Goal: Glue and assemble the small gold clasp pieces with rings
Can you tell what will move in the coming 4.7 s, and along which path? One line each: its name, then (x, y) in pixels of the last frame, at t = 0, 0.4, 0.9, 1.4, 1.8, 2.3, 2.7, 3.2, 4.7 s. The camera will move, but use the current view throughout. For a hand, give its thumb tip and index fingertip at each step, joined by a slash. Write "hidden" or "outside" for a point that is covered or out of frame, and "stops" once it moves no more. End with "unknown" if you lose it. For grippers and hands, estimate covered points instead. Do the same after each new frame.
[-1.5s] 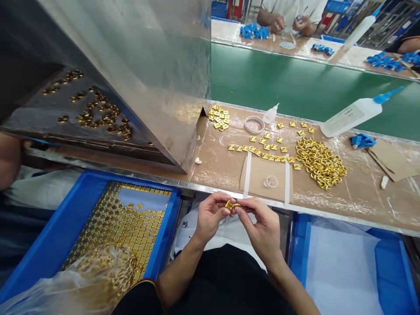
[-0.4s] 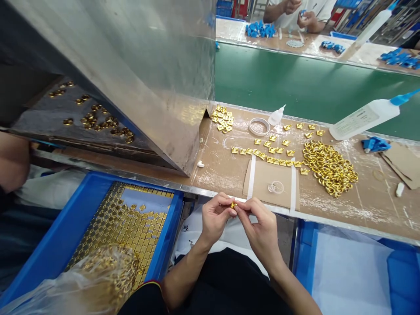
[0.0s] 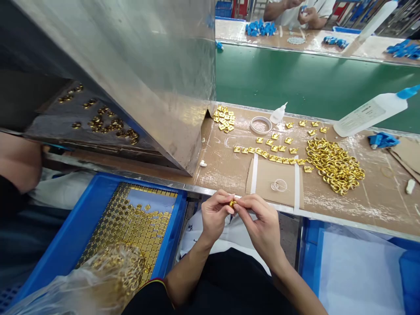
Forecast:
gold square clasp with ring: (232, 203) (233, 207) (233, 206) (230, 205) (229, 206) (223, 214) (222, 214) (222, 210) (220, 232)
left hand: (235, 210)/(234, 201) (228, 208)/(232, 201) (230, 205)/(234, 208) (228, 197)/(231, 211) (228, 190)/(230, 209) (220, 204)/(221, 218) (220, 205)/(221, 218) (221, 194)/(223, 212) (223, 234)/(219, 234)
right hand: (236, 204)/(233, 209) (238, 206)/(230, 205) (240, 206)/(232, 204) (239, 208)/(233, 208) (238, 208)/(233, 211) (233, 217)/(227, 219) (232, 217)/(226, 222) (230, 213)/(228, 218) (228, 235)/(227, 232)

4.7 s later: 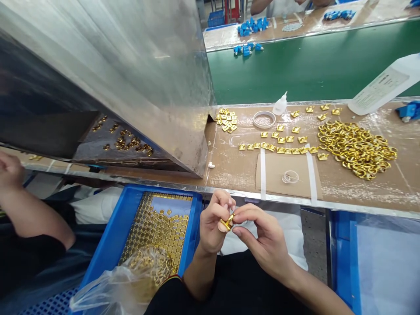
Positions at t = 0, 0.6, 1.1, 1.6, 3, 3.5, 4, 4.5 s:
gold square clasp with ring: (227, 223) (230, 204) (232, 202) (235, 204) hidden hidden (231, 217) (238, 233)
left hand: (229, 223)/(228, 227) (227, 193)/(232, 209) (231, 188)/(234, 206) (229, 191)/(231, 203) unknown
right hand: (234, 225)/(233, 222) (238, 210)/(233, 207) (238, 208)/(234, 206) (239, 210)/(238, 207) unknown

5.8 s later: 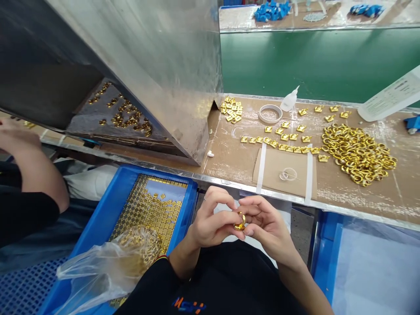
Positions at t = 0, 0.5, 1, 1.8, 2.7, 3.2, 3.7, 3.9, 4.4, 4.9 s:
gold square clasp with ring: (240, 224) (227, 215) (224, 205) (224, 203) (256, 124) stops
gold square clasp piece: hidden hidden hidden hidden hidden hidden (178, 203) (217, 208) (272, 199) (278, 184)
left hand: (247, 240)/(240, 223) (226, 221)/(230, 220) (220, 206)/(226, 211) (219, 204)/(226, 209) (159, 203)/(166, 208) (162, 191)/(157, 190) (176, 194)/(180, 192) (218, 205)/(221, 206) (279, 205)/(278, 199) (279, 187)/(281, 183)
right hand: (242, 229)/(239, 206) (234, 221)/(234, 203) (227, 214)/(230, 194) (225, 213)/(229, 192) (255, 126)/(250, 119) unknown

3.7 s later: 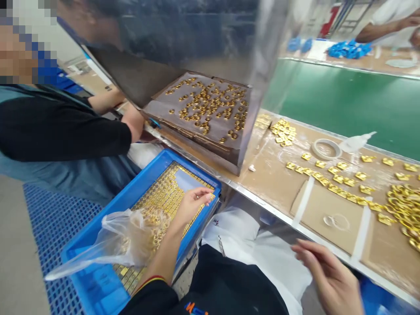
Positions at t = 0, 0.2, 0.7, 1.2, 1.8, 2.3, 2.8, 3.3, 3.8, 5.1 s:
gold square clasp piece: (209, 202) (257, 225) (321, 242) (326, 227) (319, 225) stops
thin glue applicator stick: hidden hidden hidden hidden (350, 219) (352, 222) (362, 226) (341, 231) (337, 228) (334, 226)
left hand: (210, 193)/(213, 192) (260, 224)/(261, 225) (331, 253)/(330, 245) (327, 232)/(329, 228) (320, 229)/(323, 226) stops
right hand: (304, 248)/(299, 244) (277, 233)/(272, 226) (333, 242)/(325, 240) (356, 235)/(354, 230) (359, 221)/(346, 216) (371, 226)/(352, 222) (393, 233)/(370, 231) (355, 235)/(343, 230) (349, 232)/(335, 228) (342, 228)/(332, 225)

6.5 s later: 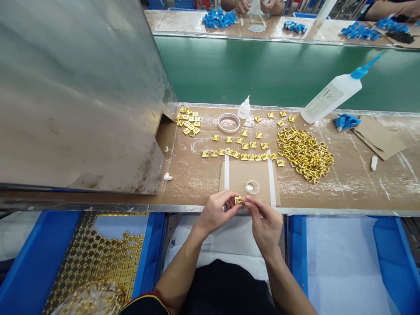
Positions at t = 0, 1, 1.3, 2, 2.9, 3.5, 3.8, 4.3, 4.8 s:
thin glue applicator stick: (244, 200) (245, 201) (245, 201) (255, 185) (253, 186) (259, 187) (254, 201) (245, 202) (245, 201)
right hand: (249, 202)/(243, 199) (250, 202)/(243, 199) (251, 201)/(244, 199) (263, 185)/(255, 185) (259, 184)/(251, 186) (269, 184)/(263, 185) (263, 199)/(256, 197) (251, 202)/(245, 202) (250, 202)/(243, 200)

